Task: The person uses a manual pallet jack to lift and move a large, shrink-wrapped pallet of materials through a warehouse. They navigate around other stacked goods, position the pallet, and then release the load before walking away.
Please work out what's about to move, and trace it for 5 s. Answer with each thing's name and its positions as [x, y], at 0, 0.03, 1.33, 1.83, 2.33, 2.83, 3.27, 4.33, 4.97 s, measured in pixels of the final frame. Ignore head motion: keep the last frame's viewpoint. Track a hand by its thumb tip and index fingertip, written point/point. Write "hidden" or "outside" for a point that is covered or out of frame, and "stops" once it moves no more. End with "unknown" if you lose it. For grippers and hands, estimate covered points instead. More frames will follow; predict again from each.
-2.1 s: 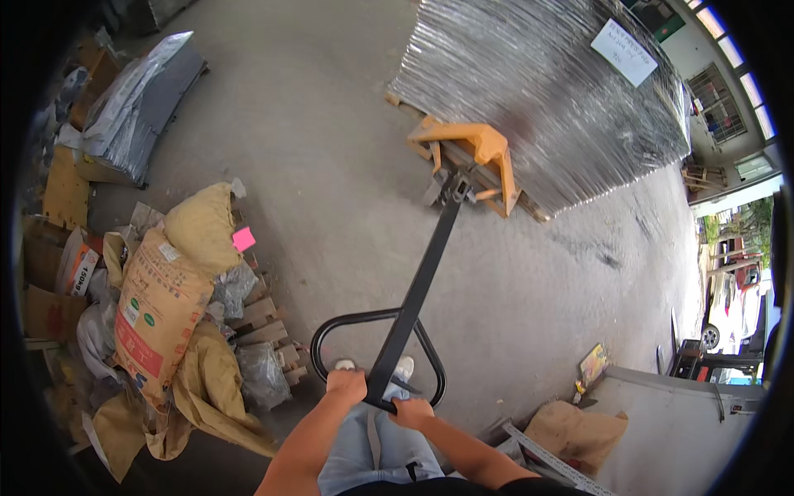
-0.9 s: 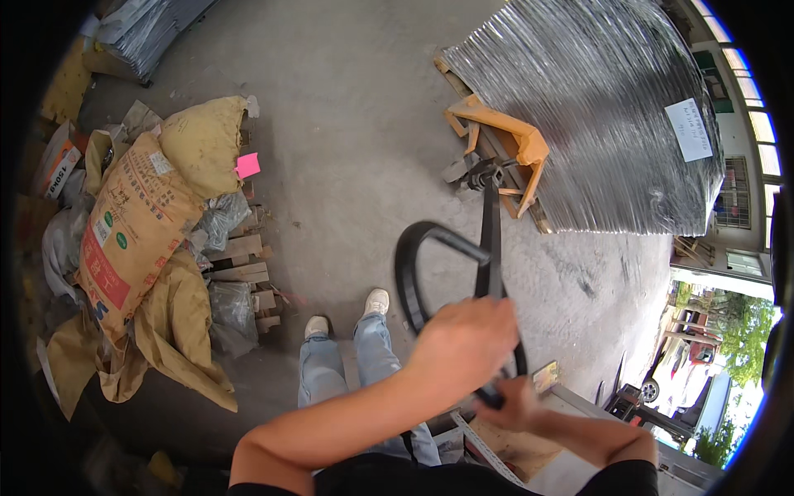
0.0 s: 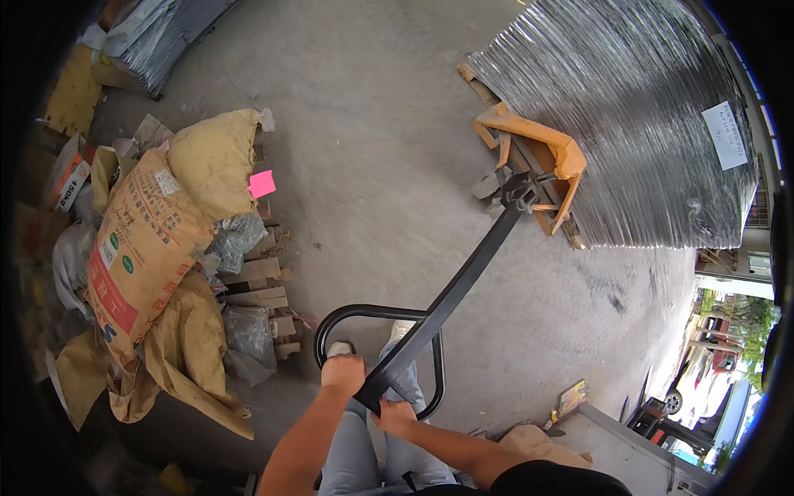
orange pallet jack with black handle: [521, 193] [518, 192] [527, 192] [541, 192] [525, 201] [535, 194] [534, 198] [555, 191] [540, 189]
left hand: [361, 364]/[356, 367] [362, 365]/[357, 368] [451, 378]/[437, 385] [496, 386]/[479, 394] [364, 355]/[351, 362] [450, 376]/[428, 385] [417, 375]/[399, 382] [557, 360]/[531, 371] [419, 343]/[399, 350]
right hand: [370, 415]/[379, 403] [370, 415]/[380, 405] [438, 447]/[454, 434] [468, 452]/[484, 440] [368, 412]/[376, 398] [431, 449]/[444, 434] [411, 440]/[421, 426] [507, 444]/[522, 429] [405, 423]/[418, 407]

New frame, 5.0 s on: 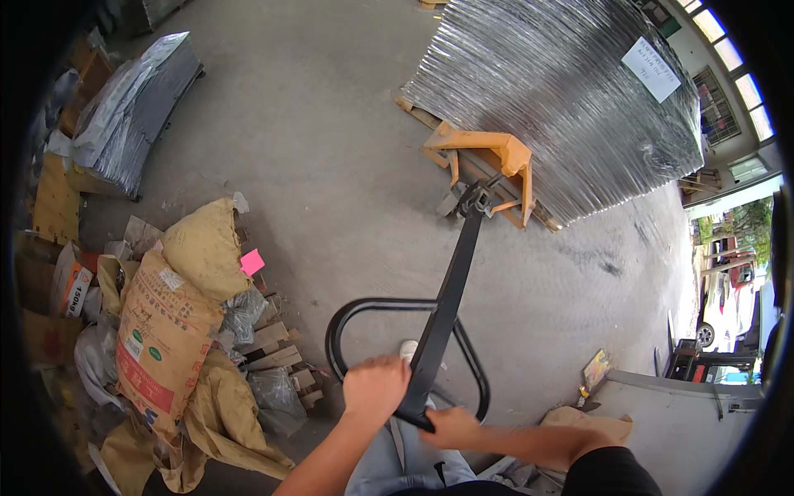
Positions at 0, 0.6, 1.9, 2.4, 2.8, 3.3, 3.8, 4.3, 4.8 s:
orange pallet jack with black handle: [476, 200] [476, 200] [385, 63] [399, 45] [419, 22] outside outside outside outside
large shrink-wrapped pallet of cardboard sheets: [552, 105] [552, 105] [511, 28] [500, 18] [507, 10] outside outside outside outside
left hand: [407, 359]/[393, 369] [357, 366]/[347, 373] [334, 89]/[327, 99] [329, 64]/[329, 73] [342, 26]/[342, 35] outside/[329, 4] outside outside outside
right hand: [421, 429]/[429, 414] [368, 420]/[375, 405] [314, 150]/[328, 156] [300, 102]/[311, 107] [309, 50]/[313, 57] [293, 17]/[293, 20] [278, 2]/[277, 5] outside outside

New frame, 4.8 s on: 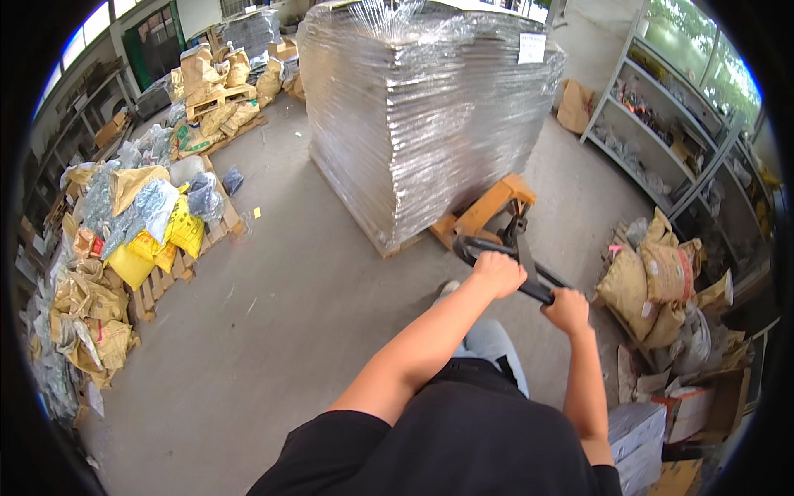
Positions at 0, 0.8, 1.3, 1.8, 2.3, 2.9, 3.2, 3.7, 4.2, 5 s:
orange pallet jack with black handle: [517, 224] [477, 286] [445, 306] [479, 300] [489, 285] [410, 302] [403, 279] [370, 280] [342, 307] [323, 343]
large shrink-wrapped pallet of cardboard sheets: [419, 118] [378, 151] [353, 154] [397, 139] [411, 124] [334, 156] [344, 129] [317, 137] [293, 169] [275, 178]
left hand: [519, 271]/[503, 279] [486, 339]/[468, 344] [434, 365]/[421, 364] [430, 396]/[408, 395] [439, 430]/[439, 417] [367, 395]/[372, 387] [327, 383]/[332, 374] [318, 363]/[323, 356] [293, 348]/[302, 345] [248, 380]/[256, 375]
right hand: [547, 308]/[552, 302] [514, 381]/[522, 372] [462, 406]/[474, 402] [458, 431]/[468, 425] [489, 444]/[494, 439] [401, 427]/[414, 423] [366, 428]/[382, 428] [353, 411]/[368, 410] [307, 392]/[317, 394] [271, 426]/[280, 427]

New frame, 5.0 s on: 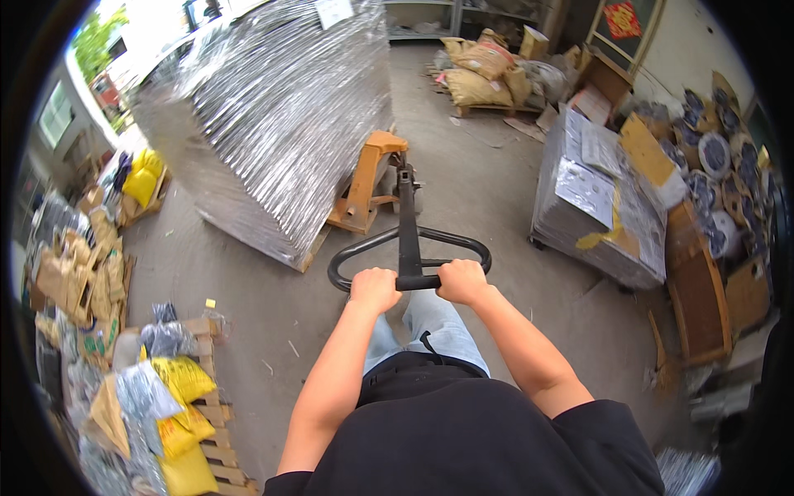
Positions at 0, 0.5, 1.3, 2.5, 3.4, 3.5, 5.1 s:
orange pallet jack with black handle: [404, 176] [408, 207] [385, 197] [402, 217] [443, 269] [441, 268] [400, 222]
large shrink-wrapped pallet of cardboard sheets: [279, 124] [272, 157] [250, 135] [260, 137] [309, 195] [306, 192] [247, 117]
left hand: [394, 290]/[390, 283] [436, 309]/[432, 303] [413, 308]/[410, 303] [436, 332]/[430, 325] [480, 341]/[474, 335] [482, 341]/[475, 336] [470, 346]/[468, 342]
right hand: [446, 285]/[448, 282] [483, 301]/[486, 290] [466, 303]/[471, 295] [487, 320]/[492, 312] [521, 324]/[522, 312] stops

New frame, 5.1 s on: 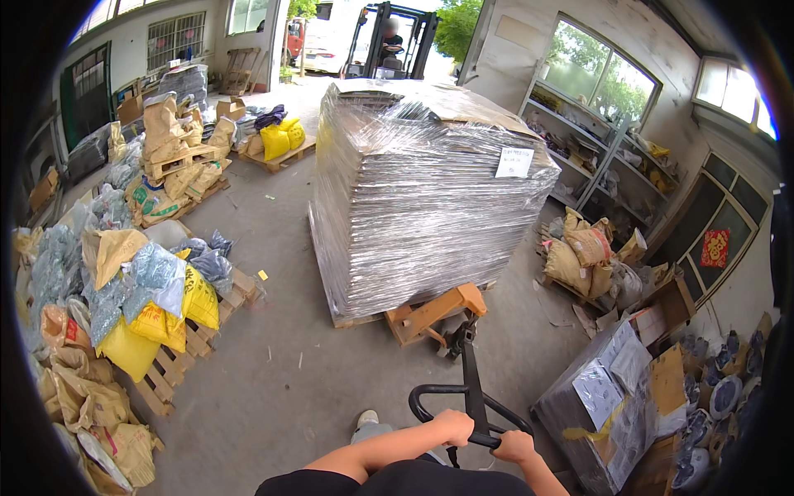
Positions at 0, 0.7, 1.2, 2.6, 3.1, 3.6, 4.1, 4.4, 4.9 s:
orange pallet jack with black handle: [466, 334] [424, 369] [447, 322] [467, 389] [456, 399] [449, 402] [449, 433] [449, 460] outside
large shrink-wrapped pallet of cardboard sheets: [422, 198] [371, 248] [395, 205] [426, 268] [416, 274] [411, 276] [426, 318] [441, 357] [443, 416]
left hand: [458, 434]/[457, 432] [396, 430]/[398, 424] [401, 402]/[402, 398] [445, 437]/[445, 430] [435, 453]/[435, 445] [416, 470]/[417, 462] outside/[410, 494] outside outside
right hand: [499, 445]/[502, 440] [429, 449]/[438, 443] [440, 430]/[449, 429] [482, 447]/[487, 442] [471, 463]/[476, 457] [453, 482]/[460, 475] outside outside outside

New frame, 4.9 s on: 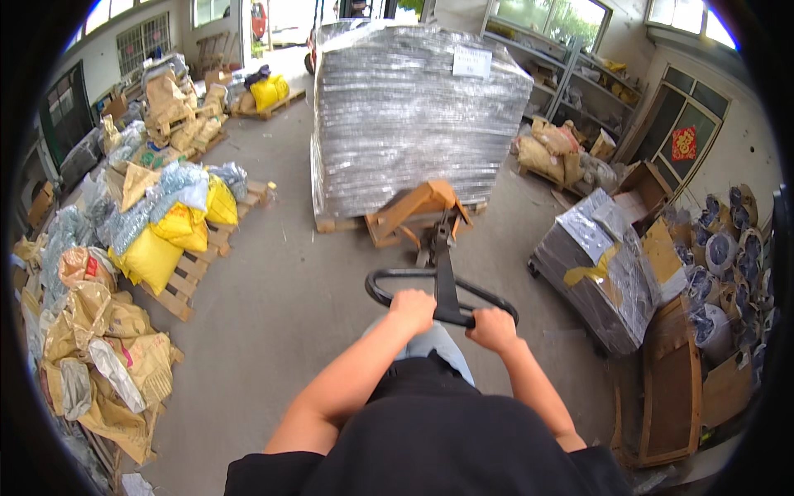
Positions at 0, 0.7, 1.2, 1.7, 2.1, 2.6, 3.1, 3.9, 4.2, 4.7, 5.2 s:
orange pallet jack with black handle: [442, 233] [463, 281] [415, 312] [423, 370] [416, 420] [402, 438] [463, 404] [472, 271] [486, 212] [488, 203] [501, 307]
large shrink-wrapped pallet of cardboard sheets: [416, 122] [446, 146] [392, 140] [415, 197] [413, 263] [393, 274] [475, 193] [414, 157] stops
left hand: [424, 318]/[423, 313] [407, 397]/[406, 389] [355, 428]/[356, 418] [363, 480]/[361, 472] outside outside outside [399, 316]/[391, 293] [436, 233]/[418, 216] [452, 210]/[439, 192] [459, 335]/[437, 314]
right hand: [471, 331]/[478, 326] [463, 406]/[469, 400] [408, 445]/[420, 439] [421, 488]/[428, 482] outside outside outside [543, 350]/[553, 337] [552, 261]/[561, 251] [555, 236]/[565, 220] [586, 345]/[595, 328]

